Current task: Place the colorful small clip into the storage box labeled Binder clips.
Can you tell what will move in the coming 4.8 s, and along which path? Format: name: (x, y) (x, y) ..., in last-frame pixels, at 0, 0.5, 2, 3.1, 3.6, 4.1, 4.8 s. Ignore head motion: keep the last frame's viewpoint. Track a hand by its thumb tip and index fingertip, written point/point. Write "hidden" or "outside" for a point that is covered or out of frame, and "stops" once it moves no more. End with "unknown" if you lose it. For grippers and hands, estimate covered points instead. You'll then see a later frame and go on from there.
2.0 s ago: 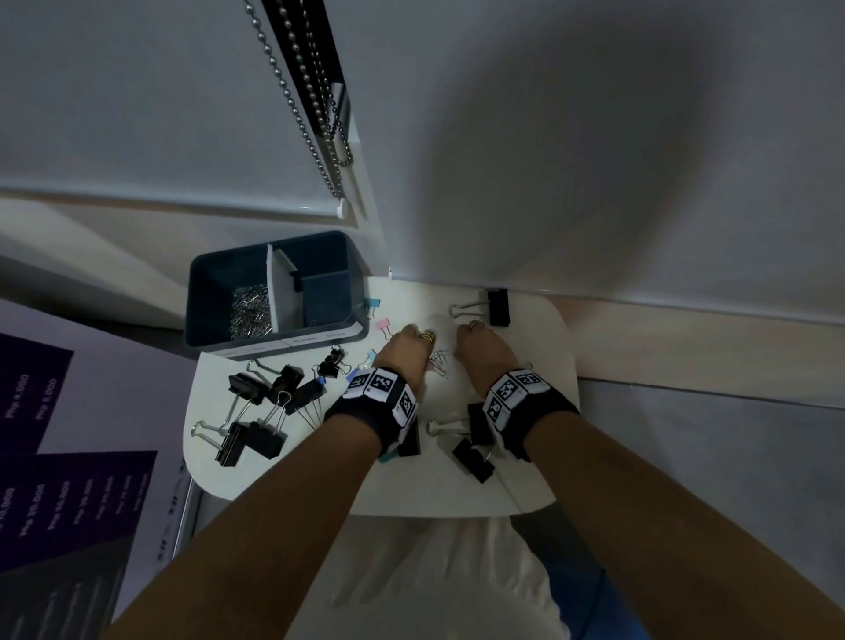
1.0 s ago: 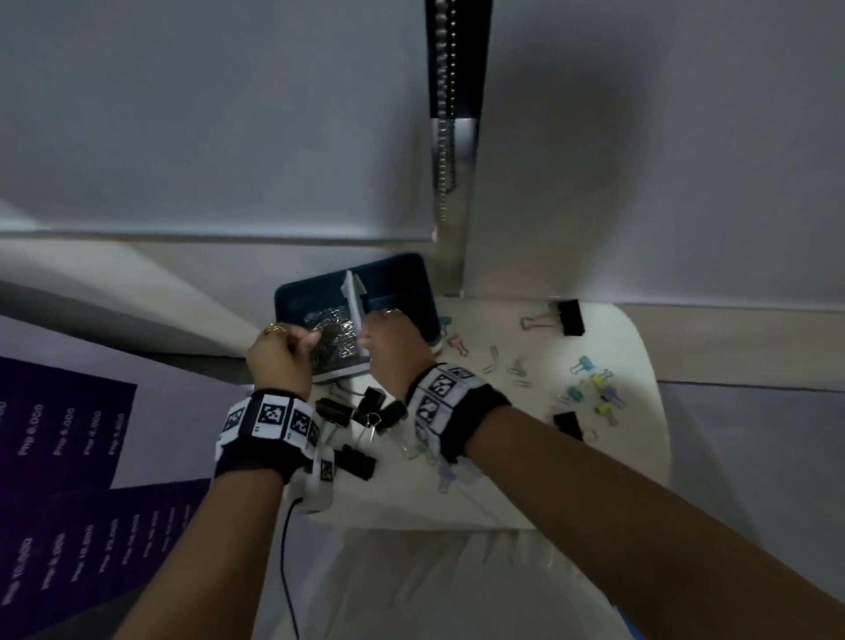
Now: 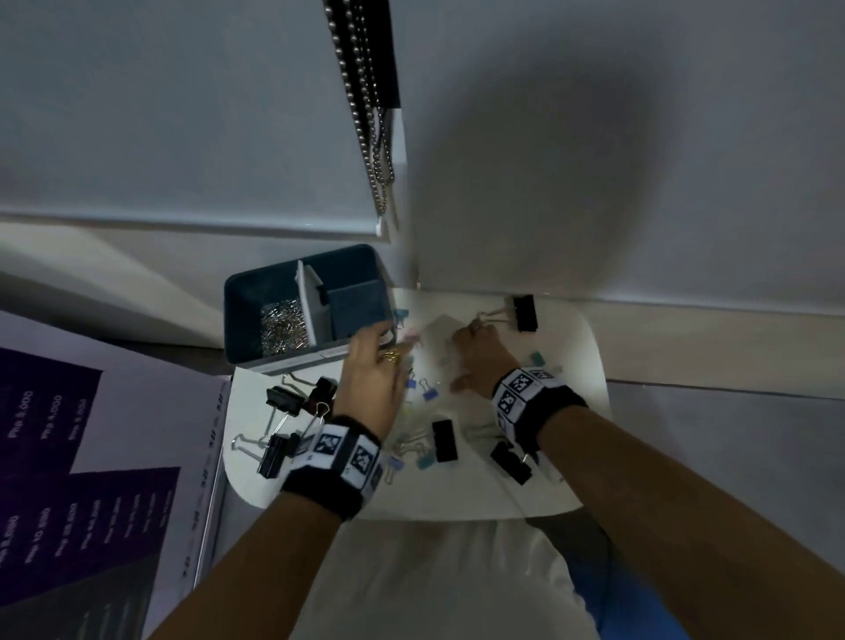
left hand: (405, 366)/(395, 362) (463, 375)/(436, 340) (407, 368)/(408, 366) (262, 353)/(267, 329) (258, 367)/(277, 326) (267, 366)/(277, 321) (262, 383)/(269, 334)
right hand: (454, 382)/(463, 334) (485, 371)/(476, 353) (497, 377)/(495, 383) (313, 343)/(309, 325) (443, 366)/(467, 372) (454, 377)/(460, 362) (329, 327)/(329, 319)

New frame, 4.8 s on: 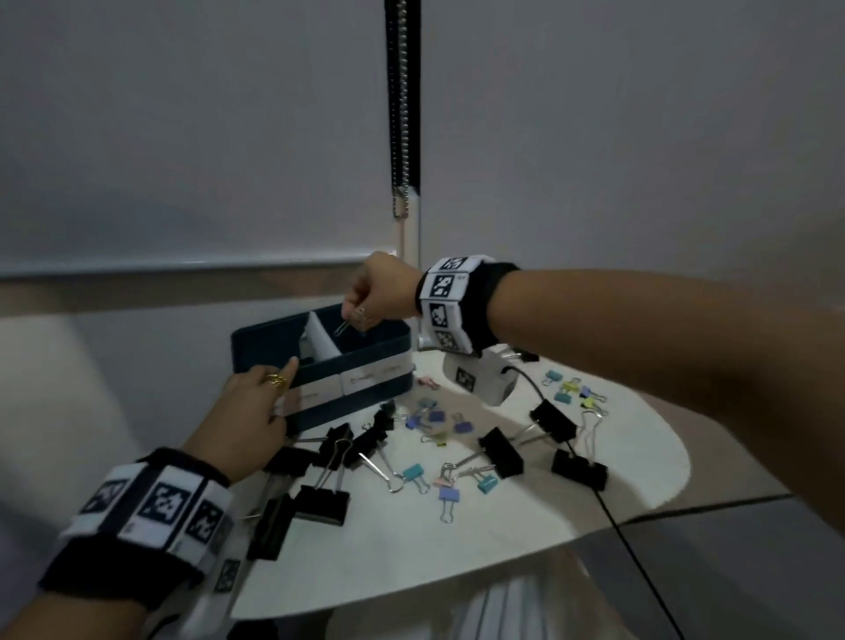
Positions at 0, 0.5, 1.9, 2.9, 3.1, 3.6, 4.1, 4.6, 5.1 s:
large black binder clip: (321, 504) (321, 504) (321, 504) (321, 504) (321, 504) (341, 499) (323, 455) (371, 301) hidden
small black binder clip: (384, 417) (384, 417) (384, 417) (384, 417) (384, 417) (378, 423) (403, 348) hidden hidden
left hand: (272, 412)/(290, 350) (372, 421)/(385, 371) (435, 396)/(415, 367) (290, 474)/(283, 454) (331, 534)/(313, 472) (325, 511)/(348, 464) (294, 470)/(335, 430) (345, 287)/(355, 304) (389, 307)/(369, 326)
right hand: (362, 318)/(359, 318) (416, 330)/(401, 330) (543, 397)/(538, 397) (319, 344)/(307, 345) (354, 398)/(351, 400) (395, 434)/(363, 430) (399, 370)/(388, 368) (389, 311)/(386, 307) (434, 367)/(419, 354)

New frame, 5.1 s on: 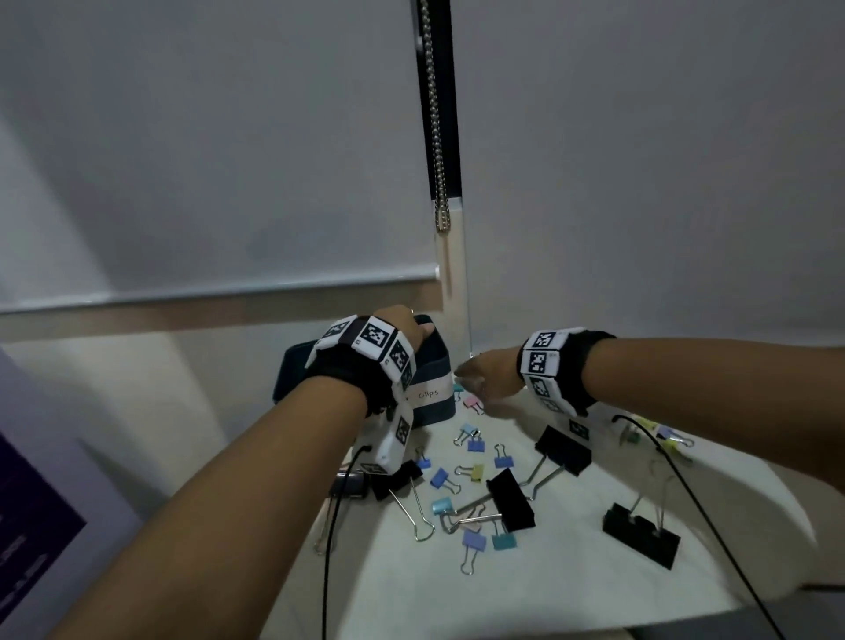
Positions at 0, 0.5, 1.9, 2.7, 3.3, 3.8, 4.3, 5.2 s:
large black binder clip: (510, 500) (510, 500) (510, 500) (545, 518) (543, 410) hidden hidden hidden
large black binder clip: (395, 479) (395, 479) (422, 339) hidden hidden hidden hidden hidden
small purple binder clip: (473, 541) (473, 541) (473, 541) (473, 541) (473, 541) (473, 541) (473, 541) (436, 519)
small teal binder clip: (458, 388) (463, 430) hidden hidden hidden hidden hidden hidden
left hand: (429, 325)/(409, 345) (430, 350)/(437, 344) (427, 321)/(403, 318) (467, 458)/(476, 476) (460, 464)/(464, 462) (391, 326)/(385, 318) (456, 489)/(465, 468) (445, 534)/(449, 503)
right hand: (479, 389)/(467, 373) (461, 451)/(465, 426) (500, 385)/(482, 389) (547, 545)/(531, 489) (525, 432)/(531, 395) (426, 344)/(442, 305) (516, 490)/(497, 466) (486, 548)/(485, 530)

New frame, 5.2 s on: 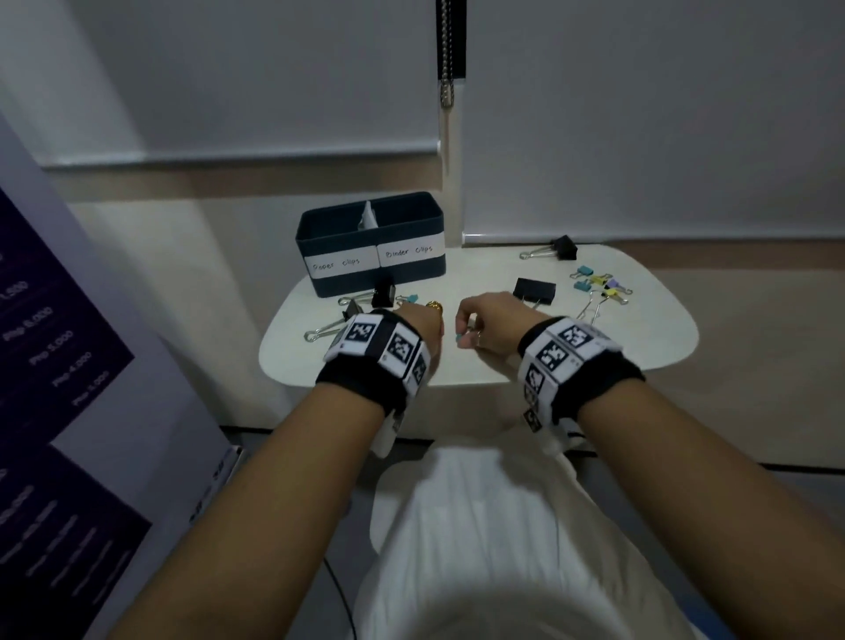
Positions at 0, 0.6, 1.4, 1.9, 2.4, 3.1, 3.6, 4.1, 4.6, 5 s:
large black binder clip: (533, 290) (533, 290) (533, 290) (544, 289) (444, 217) hidden hidden hidden hidden hidden
large black binder clip: (579, 336) (579, 336) (579, 336) (576, 337) (498, 203) hidden hidden hidden hidden hidden
large black binder clip: (383, 292) (383, 292) (383, 292) (383, 292) (383, 292) (383, 292) (399, 318) (405, 325) (411, 182) hidden
small purple binder clip: (424, 319) (405, 305) hidden hidden hidden hidden hidden hidden hidden hidden
left hand: (429, 336)/(434, 322) (416, 317)/(419, 317) (410, 204)/(402, 166) (542, 302)/(550, 266) (455, 203)/(453, 194) (375, 327)/(396, 312) (391, 302)/(392, 297) (410, 334)/(403, 314) (408, 188)/(402, 145) (373, 294)/(364, 266)
right hand: (459, 342)/(459, 335) (471, 311)/(473, 328) (438, 186)/(433, 175) (566, 321)/(573, 301) (522, 187)/(519, 187) (428, 202)/(422, 204) (416, 291)/(410, 284) (417, 301)/(411, 298) (468, 302)/(456, 311) (415, 196)/(409, 197)

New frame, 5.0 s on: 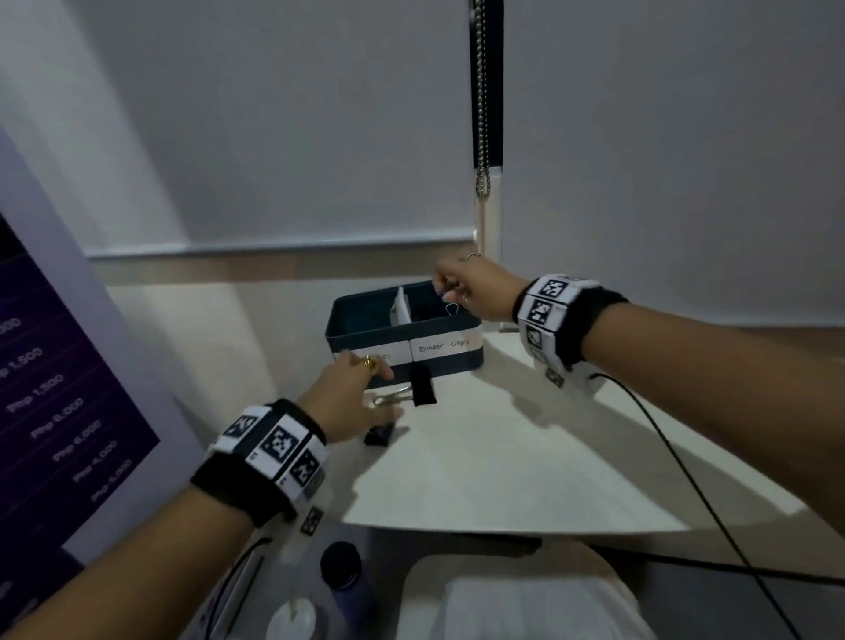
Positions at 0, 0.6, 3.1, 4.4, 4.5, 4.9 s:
large black binder clip: (379, 433) (426, 399) hidden hidden hidden hidden
large black binder clip: (421, 385) (396, 365) hidden hidden hidden hidden
left hand: (405, 405)/(396, 369) (411, 391)/(410, 356) (621, 393)/(614, 397) (390, 361)/(391, 323) (388, 360)/(393, 324) (376, 350)/(387, 335)
right hand: (452, 295)/(446, 295) (432, 409)/(421, 387) (700, 409)/(676, 406) (441, 309)/(447, 311) (441, 307)/(445, 307) (556, 319)/(569, 315)

